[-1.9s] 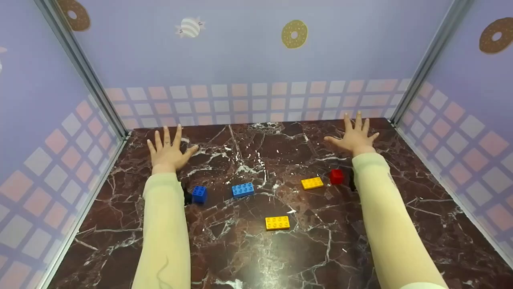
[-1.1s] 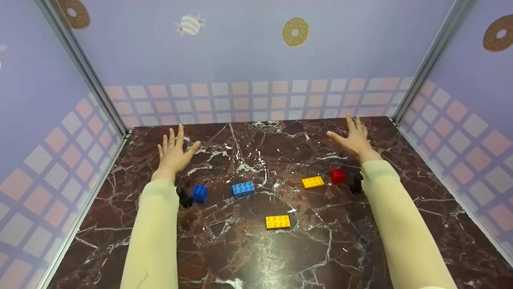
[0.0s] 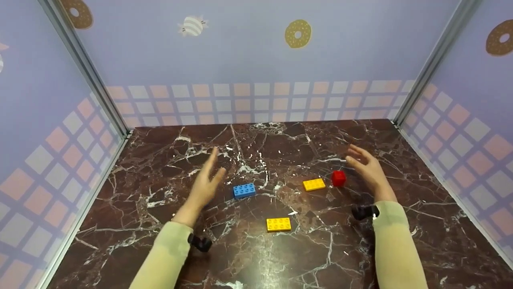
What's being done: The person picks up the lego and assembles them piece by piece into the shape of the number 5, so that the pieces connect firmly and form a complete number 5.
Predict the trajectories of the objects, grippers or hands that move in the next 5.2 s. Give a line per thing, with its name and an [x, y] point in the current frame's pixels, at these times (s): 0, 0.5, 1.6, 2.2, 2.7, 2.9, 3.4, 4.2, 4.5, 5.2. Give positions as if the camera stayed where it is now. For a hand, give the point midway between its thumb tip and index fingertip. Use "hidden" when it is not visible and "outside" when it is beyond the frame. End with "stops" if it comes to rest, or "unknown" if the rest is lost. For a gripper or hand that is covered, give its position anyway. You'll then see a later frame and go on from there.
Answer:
flat yellow lego plate: [279, 225] [279, 225] [279, 225] [277, 223] [273, 216] [272, 214] stops
red square lego brick: [338, 178] [338, 178] [338, 178] [338, 178] [338, 178] [339, 178] [333, 174] [305, 179] [297, 183] [278, 200]
left hand: [218, 154] [250, 181] [270, 220] [270, 219] [265, 211] [264, 211] stops
right hand: [346, 148] [342, 160] [337, 170] [337, 172] [336, 172] [336, 172] [330, 169] [304, 175] [294, 179] [276, 197]

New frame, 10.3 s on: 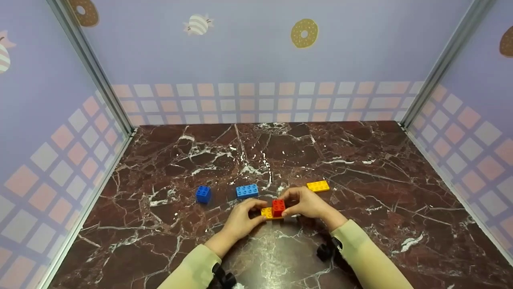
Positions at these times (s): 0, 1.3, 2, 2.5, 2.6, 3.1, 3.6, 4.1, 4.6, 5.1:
light blue rectangular lego brick: [247, 191] [247, 191] [248, 191] [251, 189] [252, 189] [257, 190] [265, 194] [272, 200] stops
left hand: [264, 206] [242, 185] [241, 187] [246, 188] [246, 188] [251, 187] [258, 192] [264, 196] stops

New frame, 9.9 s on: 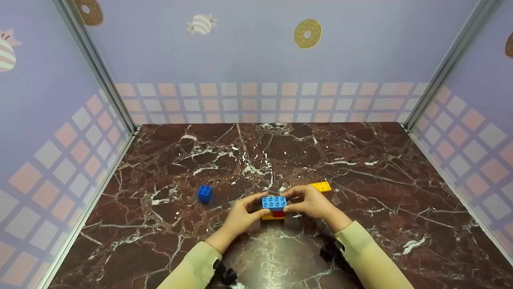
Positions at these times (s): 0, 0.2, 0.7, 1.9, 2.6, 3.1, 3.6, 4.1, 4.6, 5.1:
dark blue square lego brick: [205, 193] [205, 193] [205, 193] [205, 193] [205, 193] [205, 193] [206, 192] [216, 187] [233, 185] [250, 187]
left hand: [266, 198] [264, 197] [259, 191] [216, 171] [206, 181] [203, 187] [203, 185] [213, 182] [230, 180] [247, 182]

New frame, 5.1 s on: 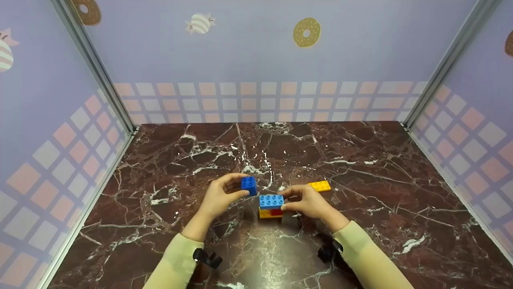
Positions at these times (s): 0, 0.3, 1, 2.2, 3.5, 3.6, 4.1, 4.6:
dark blue square lego brick: [249, 186] [255, 188] [263, 193] stops
left hand: [246, 181] [252, 182] [260, 188] stops

